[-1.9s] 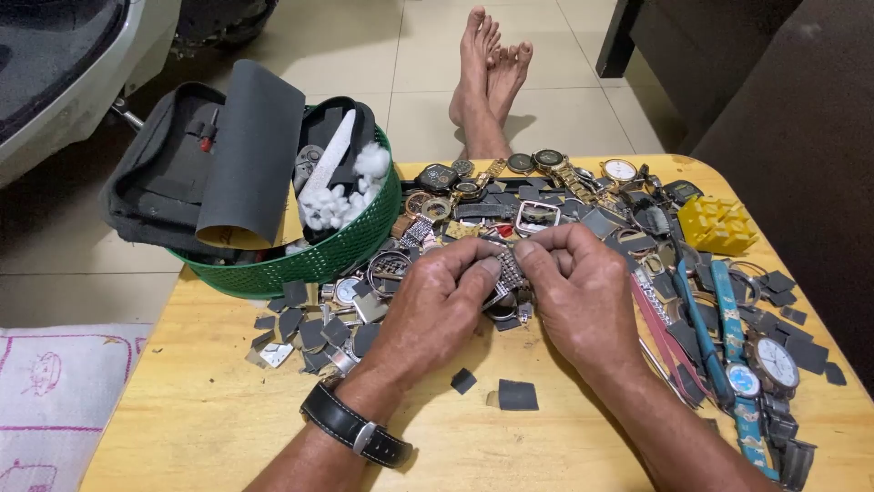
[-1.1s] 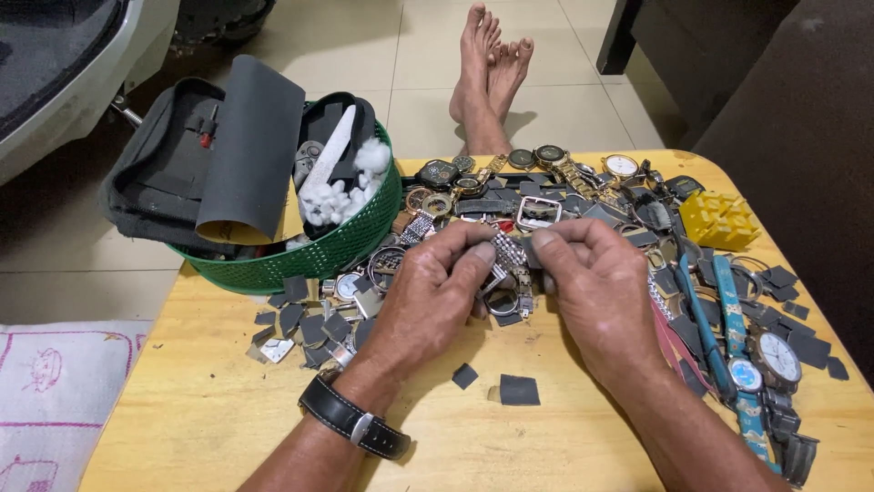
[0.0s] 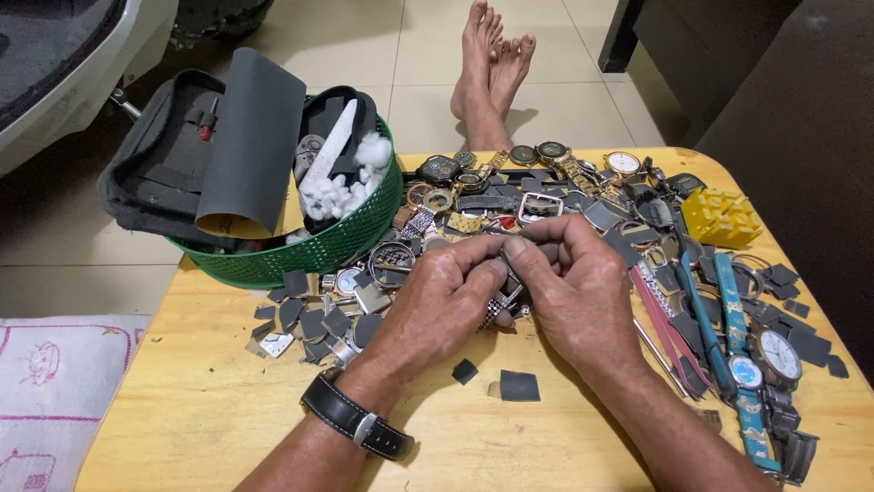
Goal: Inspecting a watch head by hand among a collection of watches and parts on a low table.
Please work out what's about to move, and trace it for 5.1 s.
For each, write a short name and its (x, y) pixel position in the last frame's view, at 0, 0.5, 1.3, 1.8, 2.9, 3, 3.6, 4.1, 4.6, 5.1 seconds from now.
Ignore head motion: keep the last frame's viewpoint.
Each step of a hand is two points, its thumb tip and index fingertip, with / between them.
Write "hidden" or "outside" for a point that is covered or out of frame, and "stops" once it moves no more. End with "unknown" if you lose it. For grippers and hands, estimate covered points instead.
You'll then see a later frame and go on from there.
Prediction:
silver watch with metal link bracelet: (507, 284) (509, 274) (511, 289) (510, 294) (529, 283) (538, 281) (508, 267) (491, 269) (518, 273) (513, 265)
left hand: (499, 273)/(529, 251) (496, 267)/(509, 248) (499, 287)/(511, 290) (498, 285)/(508, 287) (514, 274)/(514, 261) (516, 271)/(518, 259) (490, 267)/(499, 277) (480, 252)/(478, 278) (492, 262)/(513, 245) (497, 261)/(504, 275)
right hand: (514, 245)/(525, 236) (529, 250)/(529, 229) (514, 274)/(521, 252) (518, 273)/(522, 263) (540, 272)/(537, 241) (545, 261)/(544, 242) (522, 256)/(514, 224) (500, 256)/(500, 242) (522, 240)/(526, 226) (518, 263)/(524, 230)

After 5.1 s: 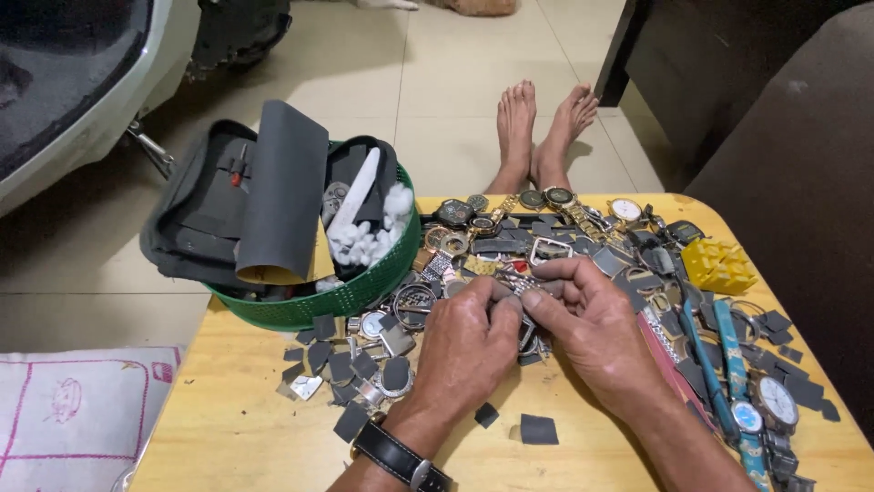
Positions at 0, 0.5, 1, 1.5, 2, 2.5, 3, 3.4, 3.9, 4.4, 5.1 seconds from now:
left hand: (510, 306)/(516, 319) (511, 299)/(518, 313) (507, 295)/(516, 305) (507, 294)/(522, 305) (505, 292)/(521, 305) (516, 303)/(526, 315) (513, 306)/(532, 311) (520, 310)/(536, 302) (517, 313)/(536, 311) (513, 308)/(536, 307) (504, 302)/(528, 300)
right hand: (528, 306)/(533, 274) (535, 292)/(538, 272) (531, 308)/(536, 271) (541, 280)/(552, 264) (545, 281)/(554, 261) (536, 274)/(547, 271) (531, 275)/(533, 274) (533, 283)/(535, 280) (539, 280)/(540, 277) (534, 284)/(542, 277) (532, 284)/(543, 286)

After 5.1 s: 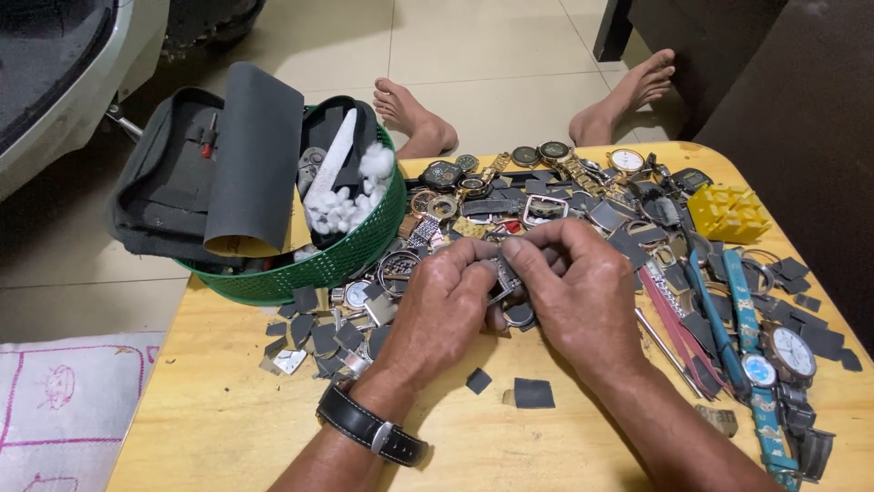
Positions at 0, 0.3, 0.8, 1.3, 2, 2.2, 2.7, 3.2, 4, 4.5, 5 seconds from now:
left hand: (481, 267)/(509, 265) (479, 266)/(505, 262) (481, 266)/(507, 263) (481, 267)/(506, 260) (478, 266)/(502, 256) (468, 258)/(495, 250) (480, 263)/(503, 255) (475, 259)/(499, 255) (483, 268)/(505, 267) (481, 264)/(505, 262) (478, 263)/(502, 261)
right hand: (511, 247)/(524, 248) (510, 254)/(515, 256) (505, 256)/(513, 258) (523, 236)/(526, 239) (517, 245)/(520, 247) (515, 253)/(518, 253) (516, 243)/(524, 247) (511, 254)/(519, 258) (512, 244)/(514, 251) (509, 252)/(512, 255) (510, 255)/(509, 258)

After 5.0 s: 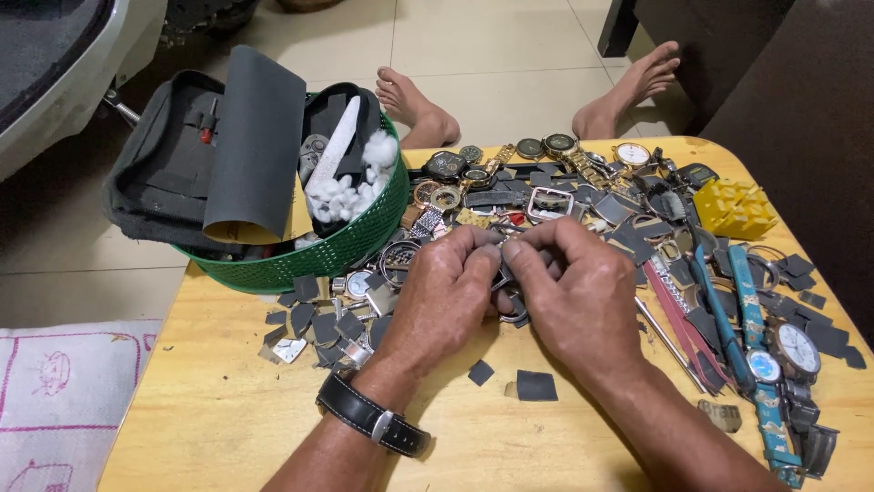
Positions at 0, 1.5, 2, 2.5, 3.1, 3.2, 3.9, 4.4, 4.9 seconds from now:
right hand: (517, 248)/(516, 251) (523, 250)/(523, 250) (527, 239)/(531, 244) (533, 243)/(534, 246) (524, 252)/(524, 253) stops

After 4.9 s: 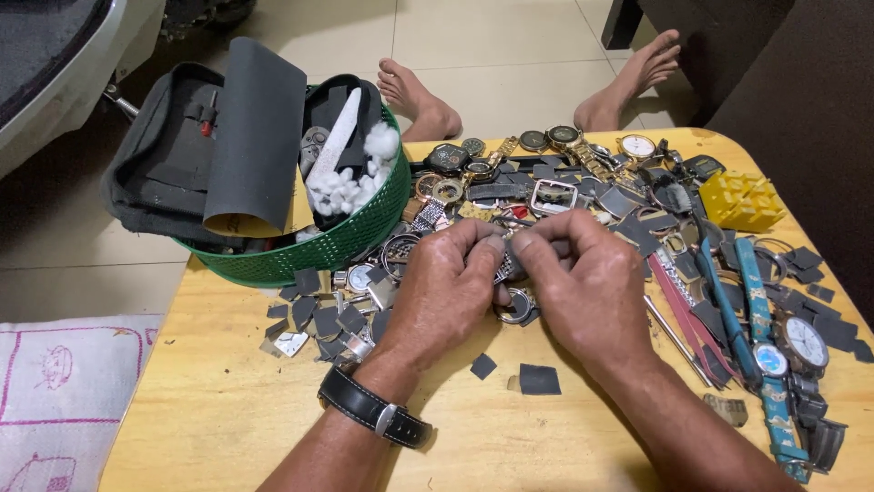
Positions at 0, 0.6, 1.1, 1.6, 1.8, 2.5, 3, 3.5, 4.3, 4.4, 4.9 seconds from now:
left hand: (492, 246)/(512, 248) (494, 246)/(517, 247) (508, 254)/(521, 252) (494, 241)/(512, 244) (490, 244)/(505, 241) (499, 253)/(514, 243) (490, 241)/(506, 238) (488, 239)/(504, 236) (490, 246)/(508, 243) (489, 244)/(506, 240) (498, 255)/(517, 251)

